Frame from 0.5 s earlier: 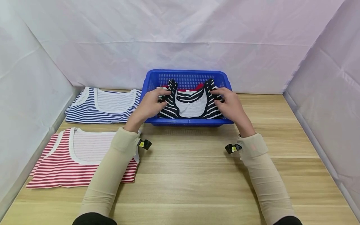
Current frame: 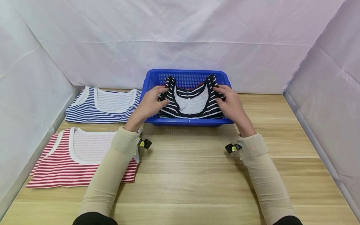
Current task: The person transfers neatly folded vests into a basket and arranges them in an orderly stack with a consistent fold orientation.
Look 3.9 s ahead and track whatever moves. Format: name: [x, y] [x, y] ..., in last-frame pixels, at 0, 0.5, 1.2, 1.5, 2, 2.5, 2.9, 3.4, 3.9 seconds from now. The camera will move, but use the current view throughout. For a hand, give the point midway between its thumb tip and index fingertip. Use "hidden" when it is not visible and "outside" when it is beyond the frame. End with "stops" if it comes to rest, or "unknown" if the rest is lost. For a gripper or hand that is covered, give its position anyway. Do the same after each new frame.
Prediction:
left hand: [169, 94] [169, 94] [171, 97] [173, 102] [174, 107] [172, 105] [172, 102] [157, 105] [138, 105]
right hand: [216, 92] [216, 92] [216, 95] [215, 97] [209, 103] [210, 97] [210, 97] [193, 105] [154, 143]

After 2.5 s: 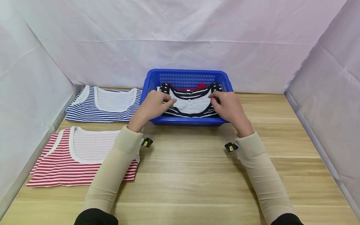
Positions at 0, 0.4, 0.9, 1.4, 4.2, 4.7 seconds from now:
red and white striped vest: [86, 157] [86, 157] [86, 157] [86, 157] [107, 152] [106, 151]
left hand: [173, 105] [172, 102] [158, 105] [138, 104] [83, 127] [82, 125]
right hand: [211, 97] [211, 97] [194, 105] [154, 144] [135, 144] [137, 146]

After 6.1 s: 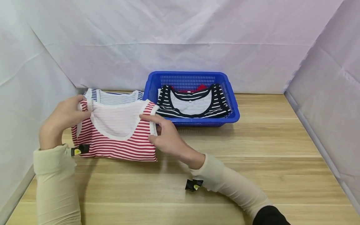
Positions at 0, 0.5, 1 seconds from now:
red and white striped vest: [115, 130] [129, 114] [144, 105]
left hand: [87, 108] [91, 92] [105, 82]
right hand: [144, 127] [161, 109] [176, 98]

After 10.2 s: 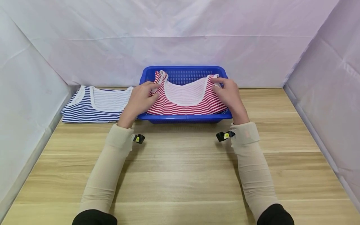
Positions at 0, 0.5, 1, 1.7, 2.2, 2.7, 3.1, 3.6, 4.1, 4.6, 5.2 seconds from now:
left hand: [159, 89] [160, 90] [160, 90] [160, 90] [160, 91] [160, 91] [160, 91] [159, 91] [156, 91] [154, 95] [145, 86]
right hand: [212, 82] [211, 82] [211, 83] [211, 83] [210, 83] [210, 83] [210, 83] [211, 84] [217, 85] [215, 92] [194, 83]

